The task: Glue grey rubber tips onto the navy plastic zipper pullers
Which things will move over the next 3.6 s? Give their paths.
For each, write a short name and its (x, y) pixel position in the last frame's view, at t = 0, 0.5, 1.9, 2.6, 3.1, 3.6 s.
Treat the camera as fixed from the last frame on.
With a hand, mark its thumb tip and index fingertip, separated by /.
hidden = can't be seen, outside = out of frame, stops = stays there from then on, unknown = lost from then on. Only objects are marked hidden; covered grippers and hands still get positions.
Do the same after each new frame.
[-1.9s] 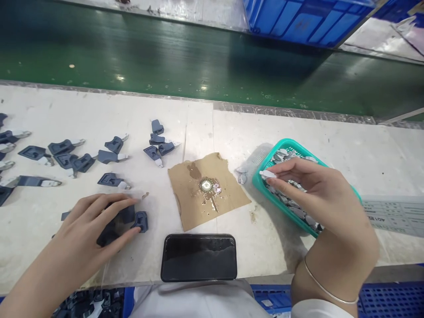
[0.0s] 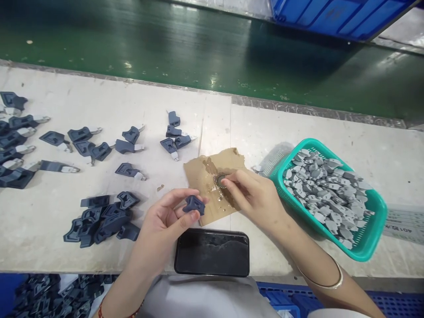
navy plastic zipper puller: (194, 205) (201, 203) (212, 208) (208, 209) (204, 215) (35, 218)
grey rubber tip: (222, 183) (234, 182) (224, 199) (223, 203) (222, 214) (52, 211)
left hand: (202, 208)/(198, 197) (207, 202)/(200, 192) (212, 211)/(219, 206) (214, 209)/(217, 205) (209, 215)/(214, 212) (70, 197)/(58, 209)
right hand: (222, 181)/(226, 191) (234, 170)/(240, 186) (221, 183)/(235, 206) (222, 191)/(233, 212) (246, 184)/(243, 206) (292, 177)/(280, 174)

